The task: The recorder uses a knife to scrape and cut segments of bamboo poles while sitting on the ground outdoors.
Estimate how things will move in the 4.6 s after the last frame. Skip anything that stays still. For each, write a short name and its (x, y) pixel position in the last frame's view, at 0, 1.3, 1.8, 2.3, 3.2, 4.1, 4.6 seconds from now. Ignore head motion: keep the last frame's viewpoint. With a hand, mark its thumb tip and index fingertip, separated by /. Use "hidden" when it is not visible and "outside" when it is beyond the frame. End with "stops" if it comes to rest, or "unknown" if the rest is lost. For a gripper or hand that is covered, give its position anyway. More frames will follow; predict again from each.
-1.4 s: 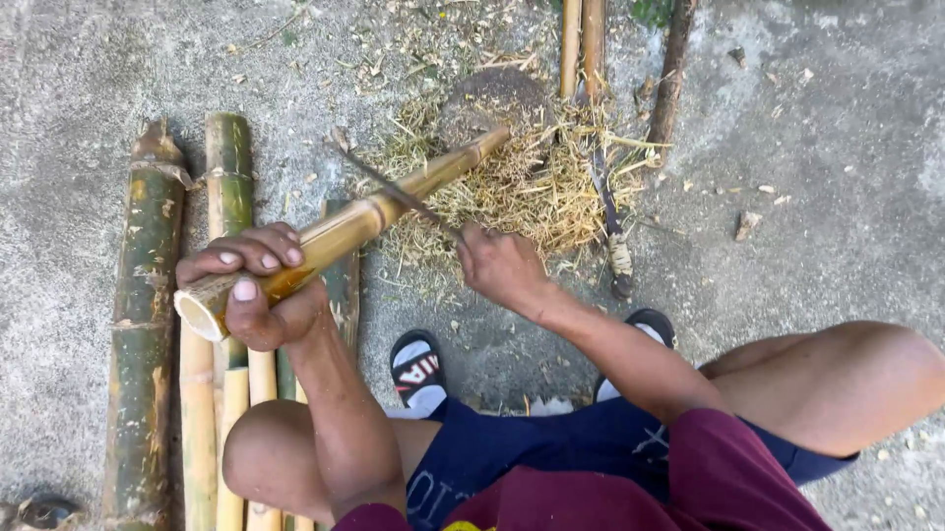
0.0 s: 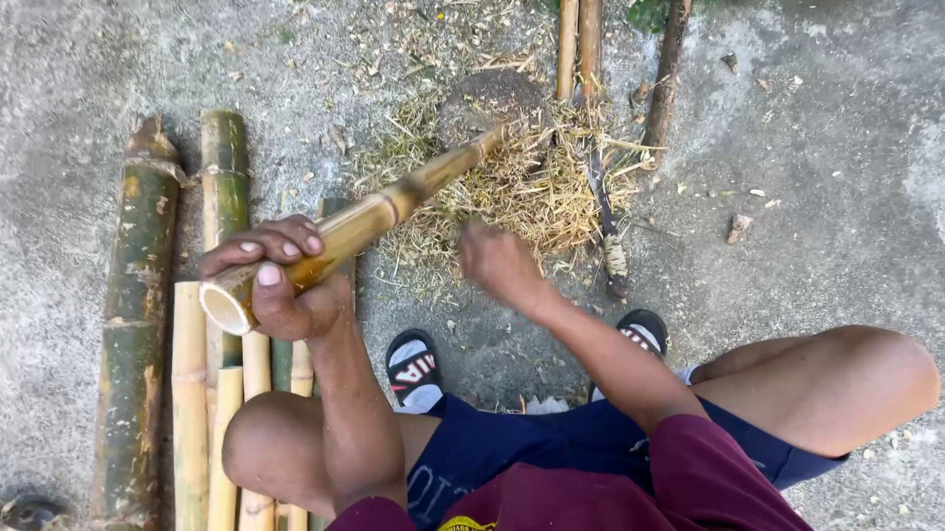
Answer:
long dark-bladed knife: (425, 198) (386, 213) (397, 204) (388, 207) (423, 204) (405, 209) (414, 206)
right hand: (471, 232)/(471, 237) (458, 258)/(458, 261) (461, 250)/(461, 250) (460, 255)/(456, 255) (463, 238)/(460, 245) (464, 247)/(462, 246) (459, 246)/(459, 242)

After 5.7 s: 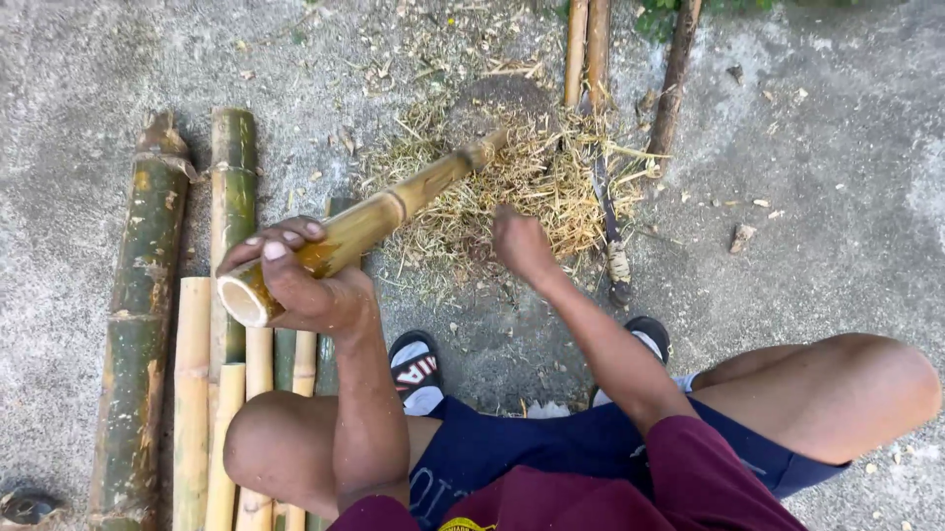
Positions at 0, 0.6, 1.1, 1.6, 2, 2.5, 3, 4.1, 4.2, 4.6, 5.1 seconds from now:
long dark-bladed knife: (474, 176) (485, 174) (475, 174) (449, 186) (481, 171) (521, 171) (456, 177) (439, 189) (416, 201) (475, 170) (483, 174)
left hand: (275, 248)/(253, 245) (271, 257)/(251, 253) (263, 250)/(245, 246) (249, 246)/(230, 246) (253, 252)/(233, 249) (252, 247)/(233, 242) (270, 243)/(248, 241) (262, 234)/(241, 231) (276, 242)/(240, 224) (296, 260)/(264, 244) (279, 255)/(248, 244)
right hand: (503, 213)/(498, 217) (511, 217)/(505, 228) (502, 219)/(498, 219) (480, 227)/(478, 237) (503, 213)/(501, 221) (540, 218)/(542, 217) (496, 224)/(495, 238) (485, 242)/(485, 263) (470, 255)/(472, 276) (498, 204)/(497, 235) (508, 218)/(504, 234)

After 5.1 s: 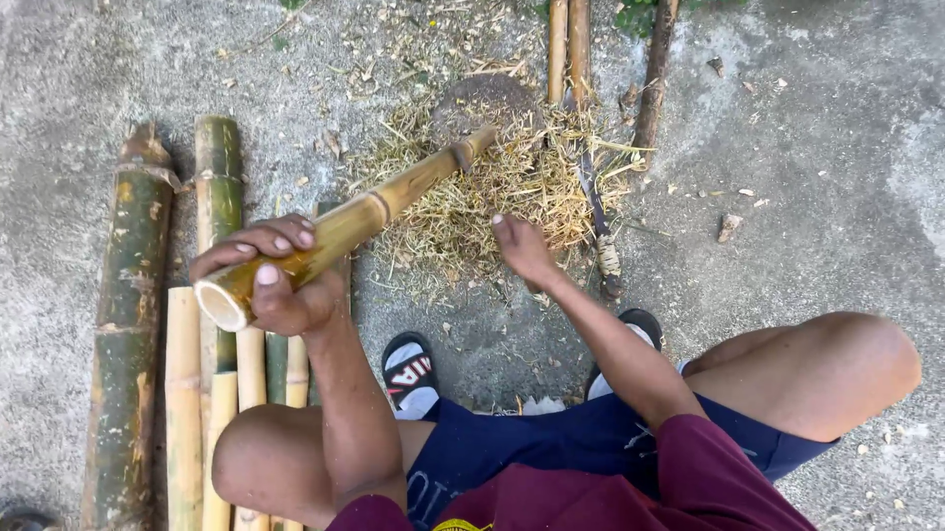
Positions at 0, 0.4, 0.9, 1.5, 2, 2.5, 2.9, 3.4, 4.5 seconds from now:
long dark-bladed knife: (472, 177) (376, 211) (471, 169) (425, 189) (434, 186) (437, 184) (443, 174) (471, 160) (458, 165)
left hand: (264, 265)/(233, 255) (268, 267)/(236, 264) (259, 260)/(229, 261) (261, 266)/(229, 265) (255, 261)/(229, 263) (258, 258)/(224, 258) (243, 248)/(215, 251) (257, 249)/(228, 255) (250, 261)/(220, 261)
right hand: (499, 220)/(496, 236) (434, 258)/(443, 273) (498, 212)/(494, 227) (461, 217)/(456, 244) (465, 220)/(463, 241) (469, 219)/(471, 240) (472, 211)/(469, 239) (492, 196)/(489, 225) (481, 193)/(483, 227)

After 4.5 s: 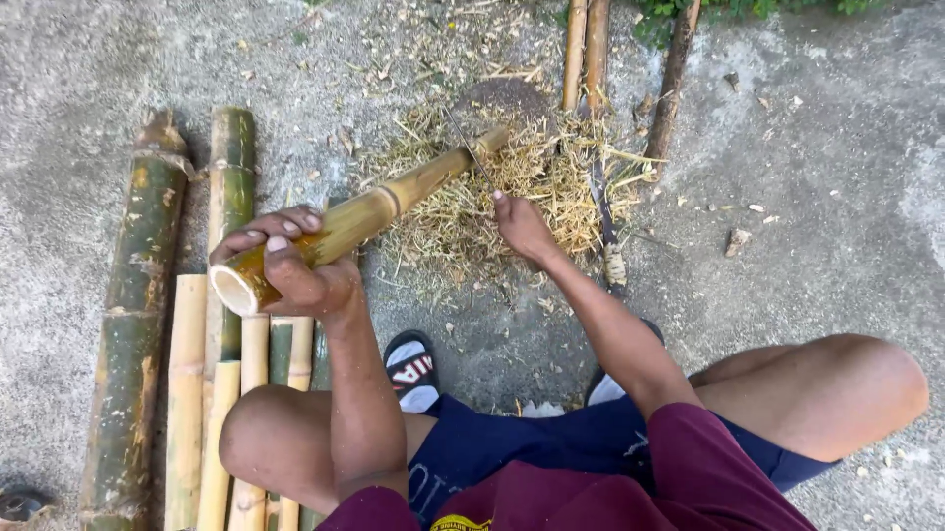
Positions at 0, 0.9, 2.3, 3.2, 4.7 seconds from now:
long dark-bladed knife: (475, 164) (491, 171) (437, 176) (462, 183) (486, 168)
left hand: (274, 240)/(244, 239) (273, 235)/(244, 234) (292, 248)/(247, 255) (281, 258)/(246, 255) (271, 237)/(242, 246)
right hand: (495, 192)/(495, 226) (501, 216)/(497, 240) (470, 219)/(469, 246) (489, 218)/(488, 246) (502, 204)/(498, 234)

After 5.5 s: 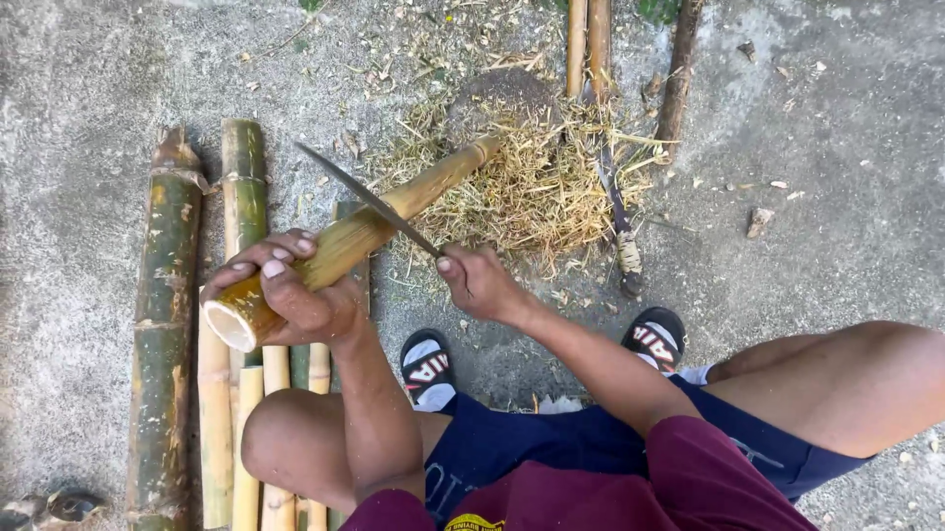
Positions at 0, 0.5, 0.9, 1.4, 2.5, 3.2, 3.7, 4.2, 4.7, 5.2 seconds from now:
long dark-bladed knife: (384, 211) (359, 232) (366, 218) (406, 205) (485, 169) (416, 210) (399, 201) (382, 212) (413, 203) (404, 219)
left hand: (268, 269)/(235, 272) (267, 270)/(234, 273) (267, 271)/(234, 279) (260, 271)/(226, 273) (252, 265)/(221, 265) (249, 270)/(212, 273) (254, 267)/(222, 273) (240, 273)/(210, 279) (241, 273)/(208, 279) (245, 292)/(215, 285)
right hand: (446, 263)/(449, 281) (424, 279)/(434, 291) (434, 269)/(442, 286) (459, 243)/(458, 269) (502, 205)/(499, 235) (465, 247)/(464, 266) (459, 243)/(459, 266) (442, 256)/(454, 274) (458, 238)/(463, 262) (454, 251)/(464, 274)

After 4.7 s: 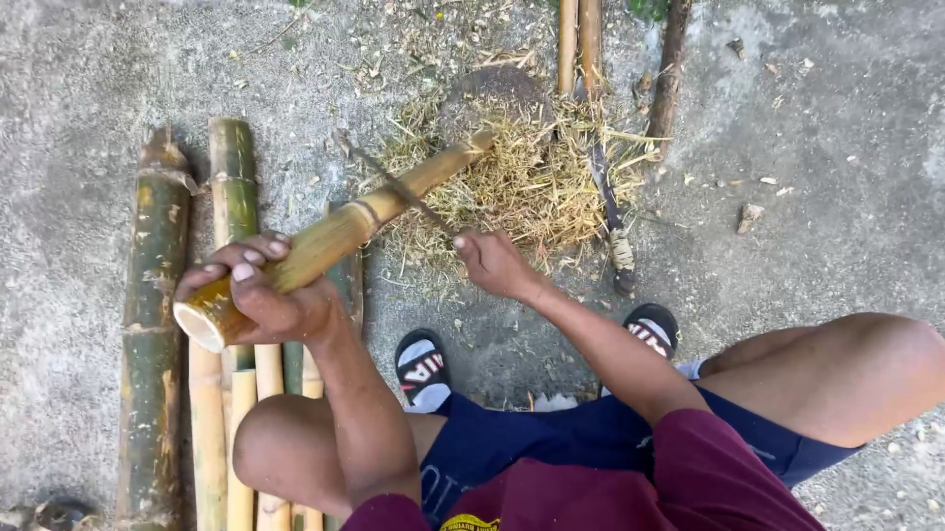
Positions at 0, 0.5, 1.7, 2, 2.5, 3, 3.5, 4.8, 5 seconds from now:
yellowish partly scraped bamboo pole: (349, 227) (352, 230) (354, 225) (372, 234) (373, 230) (380, 230) stops
long dark-bladed knife: (411, 198) (402, 214) (479, 168) (393, 208) (394, 201) (391, 211) (426, 191) (427, 206) (411, 208)
left hand: (239, 269)/(205, 275) (243, 287)/(213, 281) (285, 262)/(236, 264) (307, 277)/(269, 279) (307, 282)/(266, 285) (309, 283)/(268, 285) (308, 271)/(271, 276) (316, 271)/(275, 281) (315, 273)/(273, 283)
right hand: (456, 233)/(461, 256) (451, 245)/(462, 268) (504, 242)/(502, 220) (459, 267)/(461, 247) (458, 249)/(464, 248) (458, 258)/(463, 248) (470, 248)/(475, 240) (463, 248)/(466, 245) (462, 258)/(463, 249)

